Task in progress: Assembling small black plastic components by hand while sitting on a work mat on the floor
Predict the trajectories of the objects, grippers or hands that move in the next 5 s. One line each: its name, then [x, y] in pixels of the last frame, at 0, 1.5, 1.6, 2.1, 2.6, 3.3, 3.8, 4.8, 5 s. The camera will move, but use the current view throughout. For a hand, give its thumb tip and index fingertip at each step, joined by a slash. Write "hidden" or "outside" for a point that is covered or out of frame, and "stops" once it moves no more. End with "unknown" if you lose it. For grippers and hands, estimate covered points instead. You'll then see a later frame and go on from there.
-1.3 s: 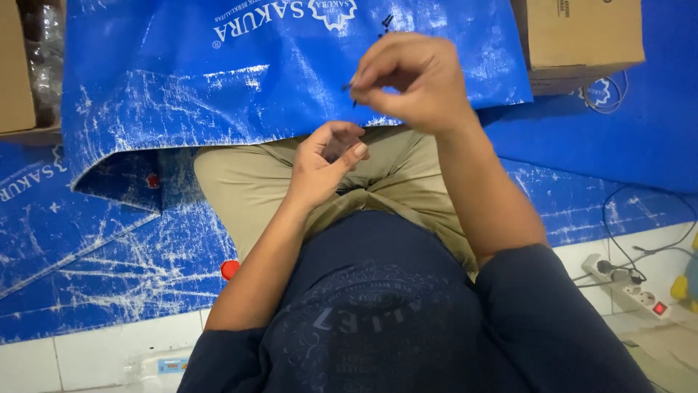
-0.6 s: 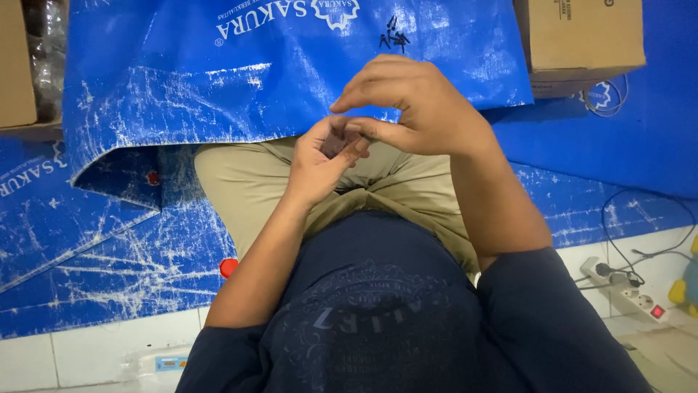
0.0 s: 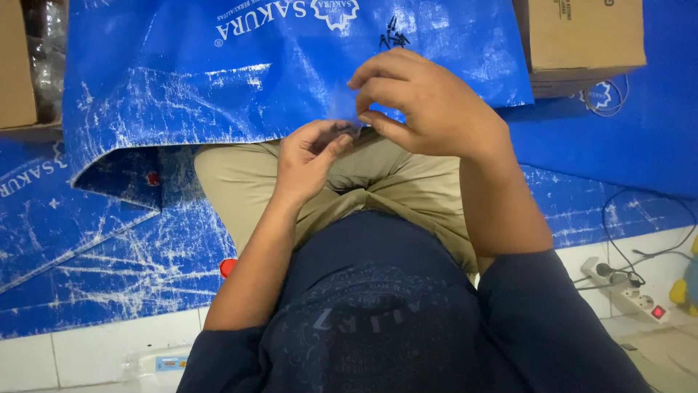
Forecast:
small clear plastic bag of black screws: [341, 126] [336, 127] [338, 127] [335, 131] [333, 134] [340, 136] [344, 136] [337, 141] [335, 139]
left hand: [345, 141]/[346, 126] [346, 135]/[340, 139] [345, 137]/[339, 143] [354, 145]/[346, 119] [349, 129]/[356, 127] [360, 175]/[358, 162] [358, 143]/[352, 137] stops
right hand: [370, 115]/[366, 109] [351, 133]/[352, 120] [352, 135]/[354, 125] [354, 139]/[357, 127] [344, 133]/[342, 111] [343, 171]/[342, 160] [364, 123]/[361, 110] [400, 43]/[393, 43] [402, 37]/[395, 30]

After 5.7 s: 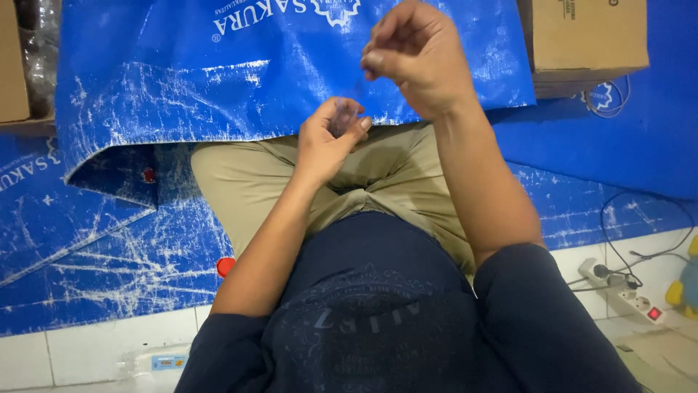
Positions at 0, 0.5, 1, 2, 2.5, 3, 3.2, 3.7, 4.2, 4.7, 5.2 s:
small clear plastic bag of black screws: [342, 120] [341, 119] [338, 117] [344, 117] [342, 114] [346, 115] [345, 113] [345, 108] [346, 107] [351, 109] [352, 114]
second bunch of black screws: [368, 72] [345, 91] hidden hidden hidden hidden hidden hidden hidden hidden hidden
left hand: [367, 124]/[360, 113] [370, 121]/[364, 110] [361, 127]/[357, 104] [365, 129]/[361, 104] [349, 122]/[351, 115] [345, 121]/[337, 102] [346, 121]/[333, 106] [343, 114]/[337, 101] [345, 112]/[341, 94] [349, 115]/[347, 105] [354, 119]/[349, 116]
right hand: [368, 62]/[386, 38] [351, 87]/[357, 76] [352, 111]/[346, 92] [364, 107]/[356, 102] [354, 122]/[350, 99] [360, 115]/[357, 108] [353, 127]/[352, 93] [347, 125]/[350, 95] [356, 123]/[357, 99] [355, 123]/[357, 105] [353, 124]/[354, 111]

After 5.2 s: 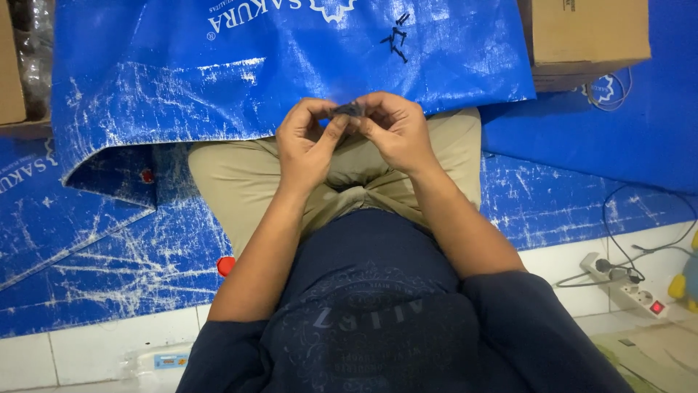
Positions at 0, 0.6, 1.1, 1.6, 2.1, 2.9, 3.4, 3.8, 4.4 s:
small clear plastic bag of black screws: [348, 110] [341, 111] [346, 116] [337, 125] [336, 138] [333, 129] [335, 130] [336, 131] [341, 127]
third bunch of black screws: hidden hidden hidden hidden [402, 20] [400, 36] [405, 33] [409, 32] [355, 99]
left hand: [350, 116]/[345, 113] [339, 117]/[335, 110] [350, 127]/[343, 111] [358, 136]/[356, 117] [357, 134]/[359, 123] [361, 130]/[352, 116] [360, 132]/[353, 118] [361, 133]/[355, 121] [366, 131]/[360, 119]
right hand: [349, 121]/[350, 108] [351, 118]/[351, 76] [355, 103]/[355, 104] [346, 131]/[347, 124] [351, 132]/[351, 134] [405, 56]/[391, 20] [405, 40]/[395, 36] [411, 39]/[411, 26] [366, 97]/[360, 82]

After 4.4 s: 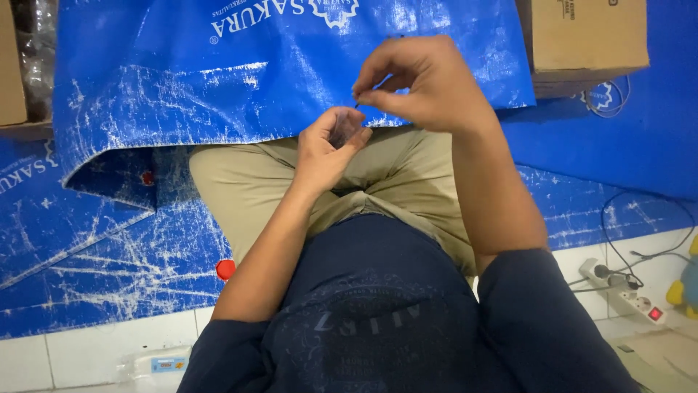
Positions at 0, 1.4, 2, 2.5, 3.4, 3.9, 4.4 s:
small clear plastic bag of black screws: [344, 129] [343, 121] [353, 117] [352, 117] [354, 115] [348, 115] [338, 134]
left hand: [368, 133]/[362, 121] [355, 133]/[354, 116] [350, 127]/[352, 115] [346, 124]/[347, 113] [350, 128]/[344, 116] [371, 132]/[337, 87] [357, 132]/[352, 123]
right hand: [369, 100]/[364, 85] [374, 115]/[372, 100] [364, 118]/[366, 106] [357, 133]/[363, 102] [357, 130]/[363, 101] [345, 137]/[364, 104] [349, 133]/[346, 115]

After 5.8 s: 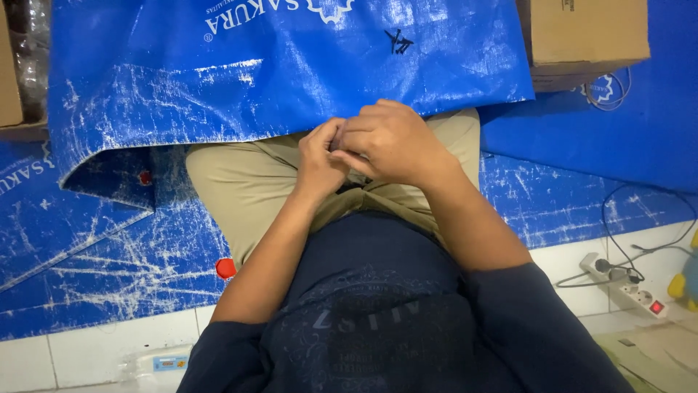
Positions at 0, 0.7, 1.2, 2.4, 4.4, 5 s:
small clear plastic bag of black screws: [337, 138] [334, 138] [334, 138] [337, 132] [321, 110] [325, 124]
fourth bunch of black screws: [401, 42] [400, 40] [399, 40] [337, 114] hidden hidden
left hand: [351, 143]/[353, 137] [356, 139]/[349, 127] [356, 139]/[351, 130] [360, 134]/[353, 125] [333, 116]/[329, 95] [331, 124]/[336, 111]
right hand: [336, 149]/[348, 145] [397, 47]/[384, 34] [403, 42]/[400, 32] [345, 115]/[341, 99] [553, 330]/[580, 326] [427, 248]/[454, 216]

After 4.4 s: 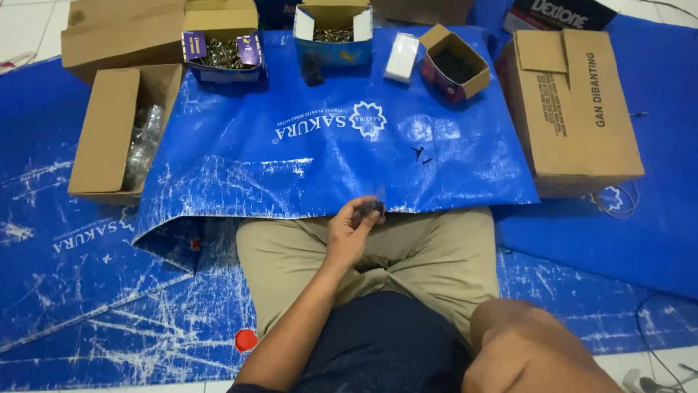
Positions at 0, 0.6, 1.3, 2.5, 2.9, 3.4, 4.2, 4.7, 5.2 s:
small clear plastic bag of black screws: [370, 209] [372, 217] [376, 217] [378, 216] [375, 215] [372, 234] hidden hidden hidden
left hand: [378, 212]/[376, 199] [376, 217]/[380, 209] [384, 222]/[381, 211] [384, 221]/[385, 210] [384, 222]/[377, 199] [377, 228]/[370, 224] [390, 237]/[390, 235] [399, 241]/[393, 237] [395, 237]/[393, 233]
right hand: outside [451, 319]/[469, 285] [389, 227]/[387, 212] [387, 225]/[390, 209] [386, 224]/[388, 208] [378, 235]/[371, 221] [367, 248]/[368, 212] [370, 240]/[370, 213] [383, 238]/[377, 213]

